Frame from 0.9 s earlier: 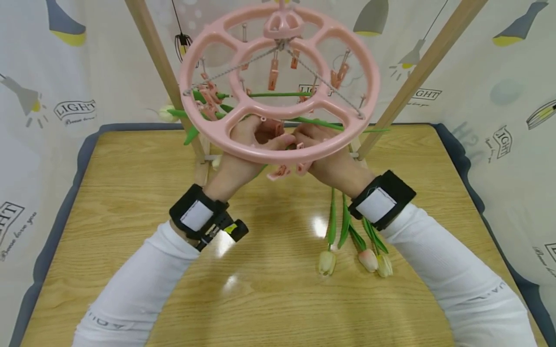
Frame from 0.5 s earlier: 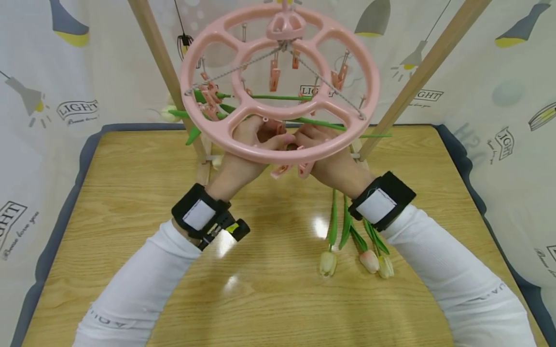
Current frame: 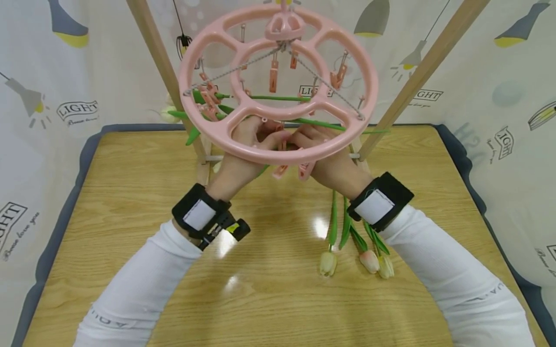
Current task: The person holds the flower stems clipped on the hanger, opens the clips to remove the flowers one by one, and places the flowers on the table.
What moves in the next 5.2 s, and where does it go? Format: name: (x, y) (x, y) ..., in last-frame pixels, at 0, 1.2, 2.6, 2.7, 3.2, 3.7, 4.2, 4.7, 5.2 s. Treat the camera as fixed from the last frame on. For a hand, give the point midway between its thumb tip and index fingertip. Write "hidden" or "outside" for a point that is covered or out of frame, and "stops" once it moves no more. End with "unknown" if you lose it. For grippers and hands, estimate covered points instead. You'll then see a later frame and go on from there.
pink round clip hanger: (278, 85) (274, 84) (268, 83) stops
white tulip with green leaves: hidden hidden (287, 171) (288, 172) (295, 190) (309, 206) stops
right hand: (291, 143) (288, 147) (299, 163) (298, 164) (298, 187) (308, 202) (311, 202) (307, 203) (306, 203)

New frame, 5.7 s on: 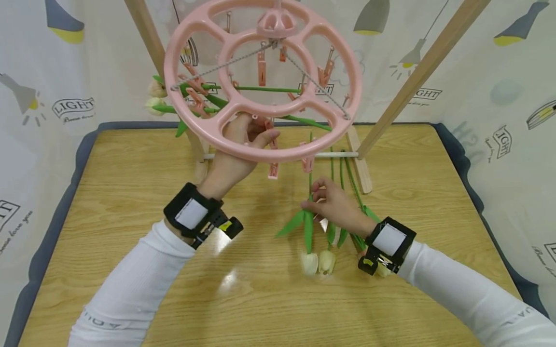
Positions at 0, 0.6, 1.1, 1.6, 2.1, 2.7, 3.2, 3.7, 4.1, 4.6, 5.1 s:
pink round clip hanger: (263, 81) (263, 81) (263, 80) (263, 79) (263, 80) (282, 80) (280, 80) (286, 74) stops
white tulip with green leaves: (309, 209) (308, 235) (309, 234) (314, 219) (314, 214) stops
left hand: (277, 131) (278, 132) (278, 133) (279, 132) (278, 132) (281, 131) (278, 133) (277, 137) (262, 147) (210, 122) (219, 117)
right hand: (305, 196) (302, 225) (305, 221) (309, 210) (310, 207) (310, 209) (310, 208) (310, 207) (311, 200) (313, 184) (306, 177)

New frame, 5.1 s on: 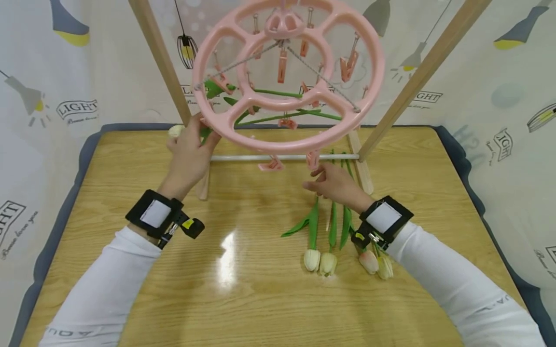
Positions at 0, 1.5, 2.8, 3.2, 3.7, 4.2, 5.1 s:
pink round clip hanger: (288, 73) (290, 60) (289, 59) (287, 59) (286, 59) (292, 61) (295, 62)
white tulip with green leaves: (250, 121) (262, 158) (271, 167) (270, 170) (277, 173) stops
left hand: (221, 119) (258, 155) (280, 155) (276, 155) (275, 156) (273, 156) (271, 153)
right hand: (307, 179) (284, 169) (275, 165) (274, 171) stops

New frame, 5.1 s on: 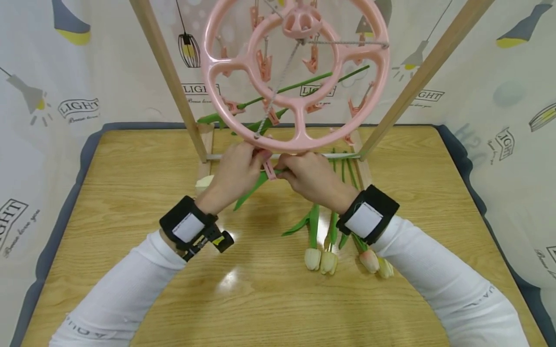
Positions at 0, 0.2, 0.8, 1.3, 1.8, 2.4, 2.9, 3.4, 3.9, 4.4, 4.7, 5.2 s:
white tulip with green leaves: (276, 172) (277, 171) (272, 172) (273, 180) (281, 185) (290, 196) (292, 197) (298, 188) (298, 186) (291, 208) (289, 213) (292, 220)
right hand: (276, 172) (276, 169) (285, 168) (285, 170) (287, 178) (294, 186) (296, 186) (297, 186) (298, 183) (288, 198) (286, 203) (289, 211)

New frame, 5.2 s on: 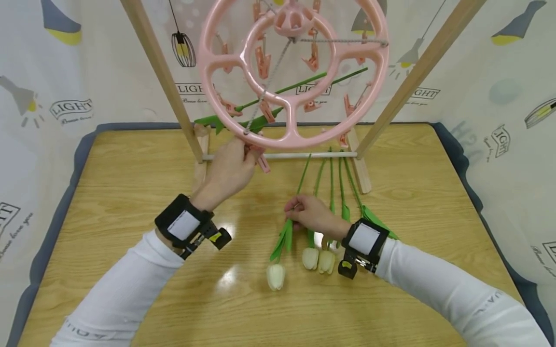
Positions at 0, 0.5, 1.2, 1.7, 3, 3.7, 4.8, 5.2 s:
pink round clip hanger: (293, 59) (293, 59) (293, 58) (291, 57) (277, 65) (278, 66) (282, 66) (285, 69)
white tulip with green leaves: (289, 220) (290, 220) (297, 208) stops
cream tulip with green leaves: (275, 114) (275, 114) (275, 114) (275, 114) (275, 114) (275, 114) (258, 127) (262, 134)
pale pink tulip with green leaves: (255, 101) (255, 101) (255, 101) (255, 101) (243, 114) (242, 113) (245, 112) (219, 129)
left hand: (265, 147) (266, 149) (266, 147) (269, 146) (271, 149) (269, 155) (260, 144) (259, 125)
right hand: (287, 211) (288, 211) (292, 198) (293, 199) (291, 172) (284, 147) (280, 133) (275, 138)

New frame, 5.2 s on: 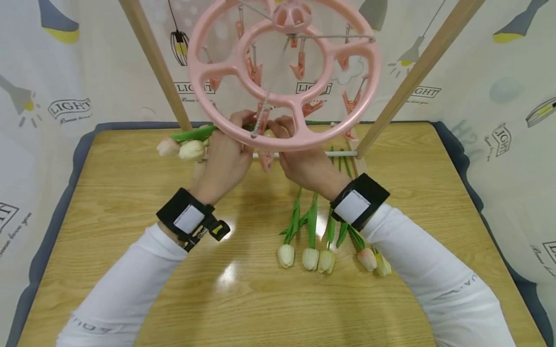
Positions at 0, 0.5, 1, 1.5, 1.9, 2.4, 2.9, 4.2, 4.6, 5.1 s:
pink round clip hanger: (284, 67) (283, 71) (286, 74) (292, 77) (278, 75) (276, 75) (273, 75) stops
cream tulip with green leaves: (261, 133) (269, 130) (270, 130) (273, 139) (271, 141) (272, 144) (272, 142) (272, 145) (274, 151) (268, 171)
pale pink tulip with green leaves: (217, 128) (232, 116) (230, 121) (214, 138) (210, 141) stops
left hand: (258, 124) (267, 113) (268, 119) (274, 123) (268, 119) stops
right hand: (274, 137) (273, 142) (270, 143) (277, 142) (273, 141) (276, 141) (277, 145) (273, 145) (279, 152) (282, 160)

